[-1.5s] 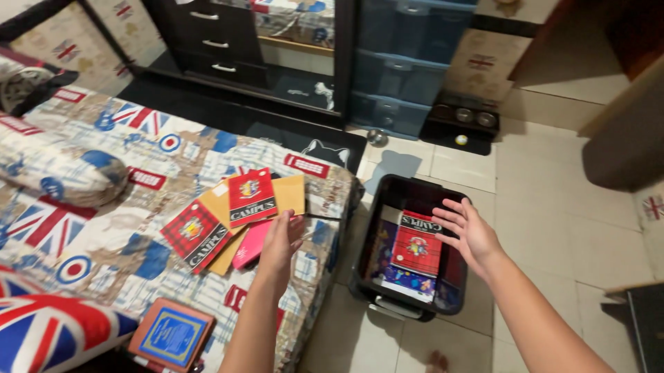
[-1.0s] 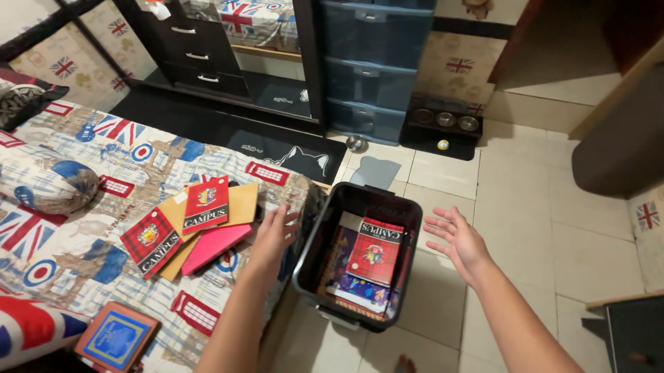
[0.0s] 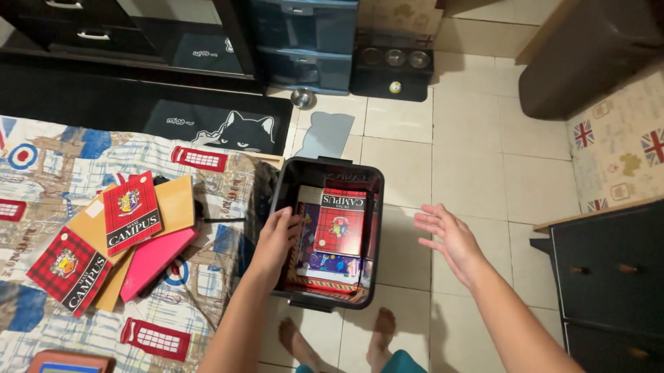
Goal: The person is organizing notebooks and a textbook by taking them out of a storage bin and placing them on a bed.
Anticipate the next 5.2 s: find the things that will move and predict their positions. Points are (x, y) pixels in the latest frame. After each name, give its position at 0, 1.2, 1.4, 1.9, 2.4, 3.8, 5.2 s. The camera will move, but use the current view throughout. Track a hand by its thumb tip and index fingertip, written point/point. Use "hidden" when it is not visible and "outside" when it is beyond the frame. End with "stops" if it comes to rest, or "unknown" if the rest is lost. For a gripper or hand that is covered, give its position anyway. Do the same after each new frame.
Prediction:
red plaid Dunia Campus notebook: (340, 223) (340, 223) (340, 223) (340, 223) (348, 221) (322, 220) (359, 214)
left hand: (286, 211)/(292, 210) (297, 209)/(290, 196) (300, 211)/(295, 192) (307, 210)/(301, 190) (305, 211)/(299, 191) (304, 209)/(297, 199) (309, 219)/(300, 204)
right hand: (441, 205)/(422, 208) (378, 200)/(377, 199) (371, 202)/(373, 203) (360, 215)/(377, 208) (357, 231)/(370, 228) (338, 224)/(339, 223) (375, 216)/(376, 210)

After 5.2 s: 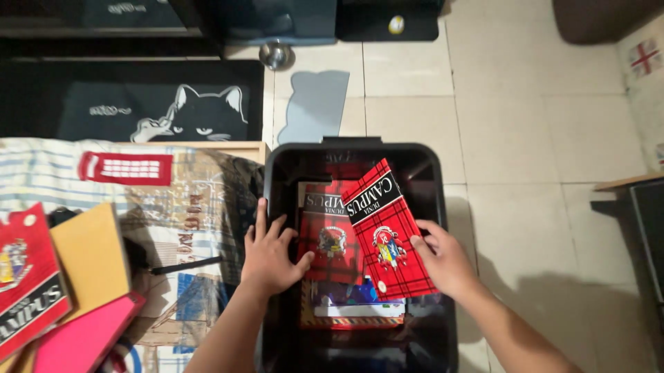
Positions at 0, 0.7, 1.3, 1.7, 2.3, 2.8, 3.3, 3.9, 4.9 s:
red plaid Dunia Campus notebook: (386, 232) (558, 325) (421, 235) (461, 358) outside hidden hidden hidden hidden
left hand: (310, 256)/(294, 232) (523, 269)/(480, 206) (250, 355)/(301, 300) outside/(294, 345) unknown
right hand: (414, 237)/(412, 224) outside/(591, 235) outside outside unknown

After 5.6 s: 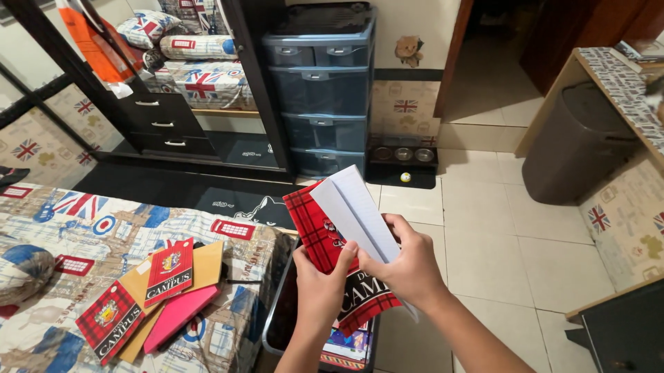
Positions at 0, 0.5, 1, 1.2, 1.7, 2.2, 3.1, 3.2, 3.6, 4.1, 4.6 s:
red plaid Dunia Campus notebook: (348, 249) (353, 267) (316, 291) (290, 292) (203, 285) (139, 296) (119, 305) (117, 305) (105, 309) (121, 294) (133, 293)
left hand: (352, 245)/(320, 240) (343, 250)/(309, 254) (250, 281)/(285, 276) (221, 283)/(266, 283) (199, 273)/(153, 289) (109, 288)/(130, 283) (76, 302)/(132, 288) (81, 301)/(115, 300) (63, 314)/(126, 299) (83, 294)/(108, 296) (100, 289)/(121, 293)
right hand: (360, 252)/(375, 220) (379, 252)/(373, 239) (349, 271)/(342, 262) (326, 264)/(321, 260) (226, 269)/(220, 279) (130, 281)/(133, 286) (93, 298)/(105, 303) (89, 298)/(100, 302) (89, 289)/(82, 300) (105, 281)/(108, 289) (118, 279)/(121, 286)

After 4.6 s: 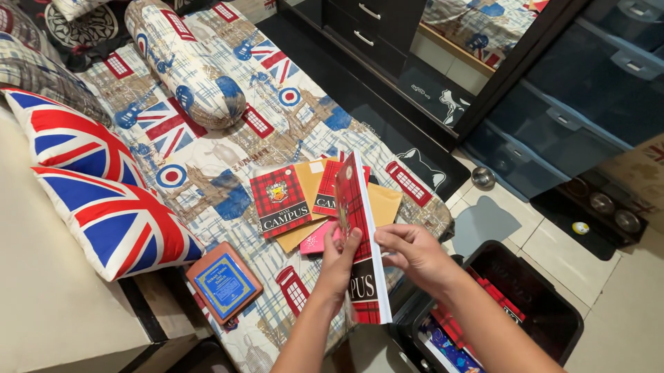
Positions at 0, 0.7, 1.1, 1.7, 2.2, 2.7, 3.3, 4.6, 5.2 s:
red plaid Dunia Campus notebook: (361, 240) (342, 251) (332, 264) (303, 267) (279, 246) (267, 257) stops
left hand: (355, 231)/(339, 224) (318, 247)/(308, 245) (308, 291)/(310, 280) (300, 297)/(287, 280) (278, 267)/(280, 264) (281, 258)/(287, 256) (440, 267)/(441, 265) (522, 337)/(510, 325) (489, 319)/(491, 299)
right hand: (380, 235)/(368, 237) (381, 244)/(375, 240) (367, 263)/(361, 259) (382, 277)/(376, 277) (386, 278)/(381, 278) (417, 271)/(409, 269) (562, 355)/(544, 342) outside (565, 368)/(552, 360)

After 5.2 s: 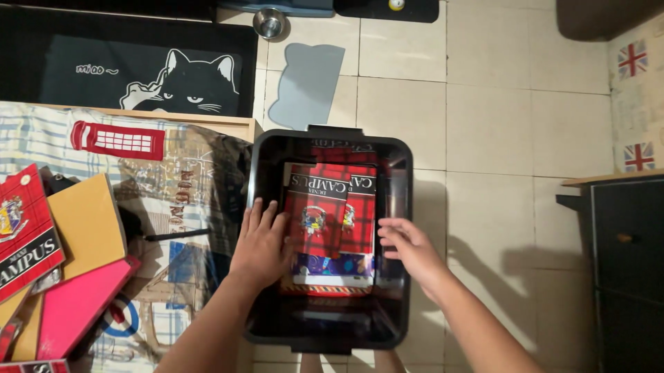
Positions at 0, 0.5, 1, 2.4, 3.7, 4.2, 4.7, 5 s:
pair of red plaid Campus notebooks: (316, 216) (316, 216) (316, 216) (324, 214) (348, 210) (361, 193) (471, 268) (631, 351)
left hand: (292, 240)/(284, 213) (294, 232)/(282, 210) (292, 229)/(284, 218) (285, 227)/(283, 218) (287, 226)/(279, 218) (286, 188)/(323, 198) (345, 211)/(374, 146) (462, 323)/(469, 226)
right hand: (388, 229)/(380, 223) (373, 222)/(377, 219) (365, 224)/(386, 211) (338, 215)/(356, 212) (360, 210)/(359, 198) (396, 217)/(384, 185) (515, 293)/(487, 243) (630, 293)/(638, 233)

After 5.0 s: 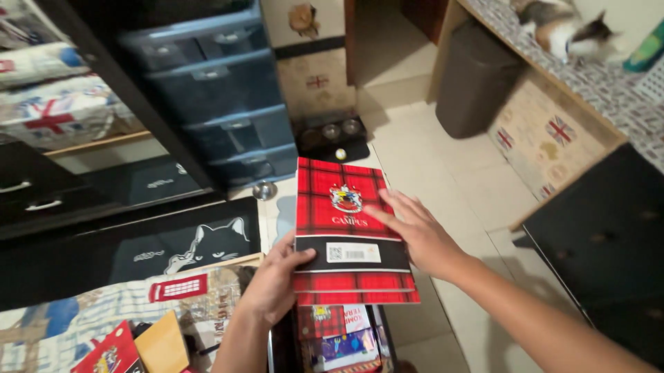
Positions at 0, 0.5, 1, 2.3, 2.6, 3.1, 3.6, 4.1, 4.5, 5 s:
pair of red plaid Campus notebooks: (350, 232) (377, 229) (366, 277) (362, 254) (362, 248) (352, 262) (328, 251) (267, 269) (217, 273) (178, 292)
left hand: (314, 250)/(319, 224) (353, 263)/(355, 233) (309, 234)/(341, 240) (296, 201)/(333, 206) (292, 198)/(330, 200) (293, 196)/(313, 233) (314, 224)/(297, 227) (252, 226)/(236, 236) (234, 232)/(201, 245) (204, 232)/(206, 239)
right hand: (393, 231)/(368, 206) (396, 198)/(381, 200) (375, 211)/(362, 216) (340, 216)/(328, 232) (362, 229)/(350, 239) (324, 222)/(310, 229) (316, 222)/(305, 225) (295, 204)/(262, 222) (282, 235)/(270, 240) (241, 249)/(234, 251)

